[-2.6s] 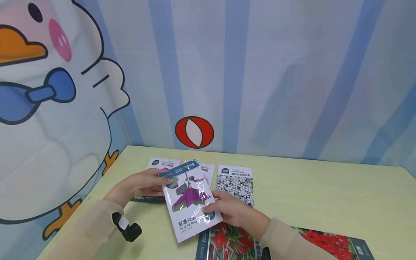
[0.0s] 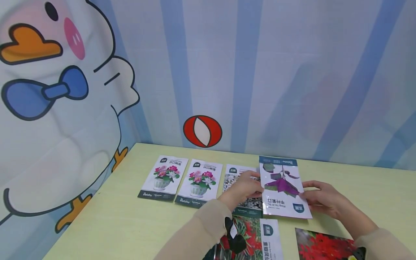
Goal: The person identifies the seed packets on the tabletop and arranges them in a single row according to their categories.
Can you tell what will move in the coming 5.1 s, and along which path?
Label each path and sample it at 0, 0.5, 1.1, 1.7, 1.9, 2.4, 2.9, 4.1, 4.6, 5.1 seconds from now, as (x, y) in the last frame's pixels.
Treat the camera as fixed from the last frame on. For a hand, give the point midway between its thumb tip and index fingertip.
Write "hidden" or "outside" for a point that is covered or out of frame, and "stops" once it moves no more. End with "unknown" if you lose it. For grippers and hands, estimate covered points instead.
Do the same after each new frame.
purple-leaf seed packet: (283, 186) (289, 190) (287, 193) stops
red balsam seed packet with green foliage: (244, 240) (244, 240) (244, 240) (244, 240) (244, 240) (244, 240) (244, 240) (247, 240) (246, 236) (255, 228)
left hand: (258, 179) (264, 182) (257, 187) (260, 187) (257, 179) (226, 182) (204, 201) (212, 217) (217, 215) (225, 203)
right hand: (293, 185) (299, 189) (298, 191) (298, 193) (299, 192) (298, 194) (291, 203) (273, 223) (265, 222) (271, 207)

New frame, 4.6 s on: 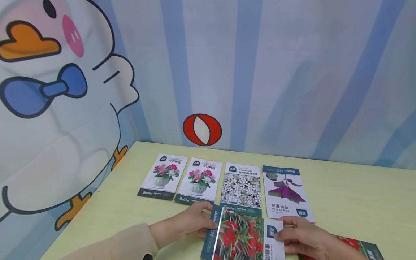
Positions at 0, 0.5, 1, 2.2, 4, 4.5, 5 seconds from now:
red balsam seed packet with green foliage: (244, 235) (253, 227) (265, 188) (286, 182) (328, 188) (333, 193) hidden
left hand: (216, 213) (224, 201) (231, 179) (261, 181) (301, 193) (305, 197) unknown
right hand: (264, 220) (271, 206) (286, 189) (287, 181) unknown

